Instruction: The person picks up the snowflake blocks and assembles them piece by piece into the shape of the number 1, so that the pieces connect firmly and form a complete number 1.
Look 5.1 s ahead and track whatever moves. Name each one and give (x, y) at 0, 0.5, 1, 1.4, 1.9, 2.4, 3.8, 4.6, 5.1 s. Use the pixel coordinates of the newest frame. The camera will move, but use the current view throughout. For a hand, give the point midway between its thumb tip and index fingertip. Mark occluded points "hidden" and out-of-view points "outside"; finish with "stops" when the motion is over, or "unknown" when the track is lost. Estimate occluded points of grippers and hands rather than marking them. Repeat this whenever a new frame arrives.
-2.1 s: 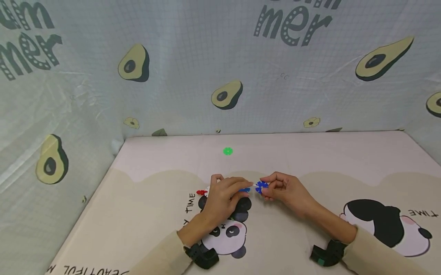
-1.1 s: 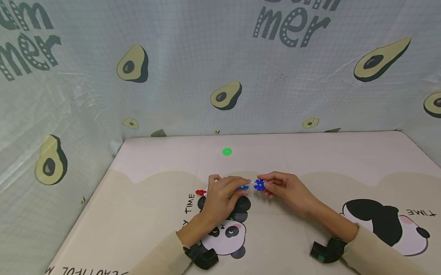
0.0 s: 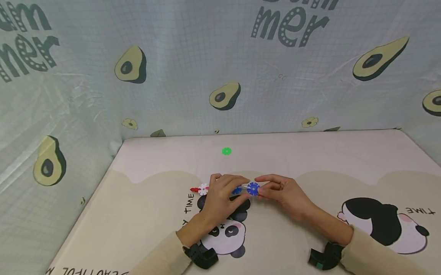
green snowflake block: (227, 151) (227, 151) (227, 151) (227, 151) (227, 151) (227, 151) (226, 153) (235, 157) (236, 157)
right hand: (255, 186) (254, 186) (254, 186) (255, 185) (254, 169) (243, 160) (225, 155) (229, 155) (229, 157)

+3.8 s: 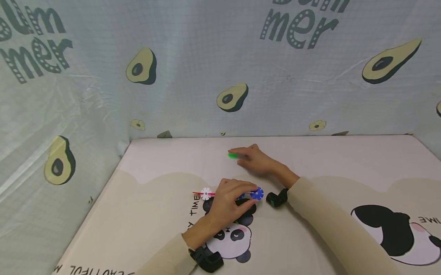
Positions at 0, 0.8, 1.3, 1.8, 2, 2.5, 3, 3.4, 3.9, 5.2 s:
green snowflake block: (233, 155) (241, 159) (242, 159) (248, 159) (253, 160) (262, 173) (270, 186) (271, 193) (267, 194) (264, 198)
right hand: (231, 157) (235, 158) (235, 159) (242, 160) (246, 160) (257, 172) (266, 185) (267, 192) (264, 193) (263, 197)

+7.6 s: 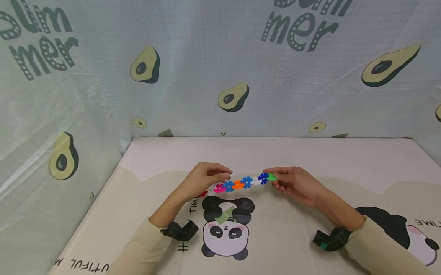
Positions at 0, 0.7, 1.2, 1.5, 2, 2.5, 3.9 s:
chain of colorful snowflake blocks: (238, 184) (240, 178) (243, 180) (246, 180) (252, 178) (257, 179) hidden
dark blue snowflake block: (263, 179) (262, 165) (258, 160) (256, 158) (254, 155) (253, 156) hidden
green snowflake block: (271, 177) (269, 163) (263, 157) (260, 153) (254, 150) (253, 152) hidden
left hand: (227, 175) (229, 179) (234, 182) (240, 182) (247, 180) (253, 182) unknown
right hand: (267, 173) (264, 159) (260, 153) (259, 151) (254, 147) (253, 147) unknown

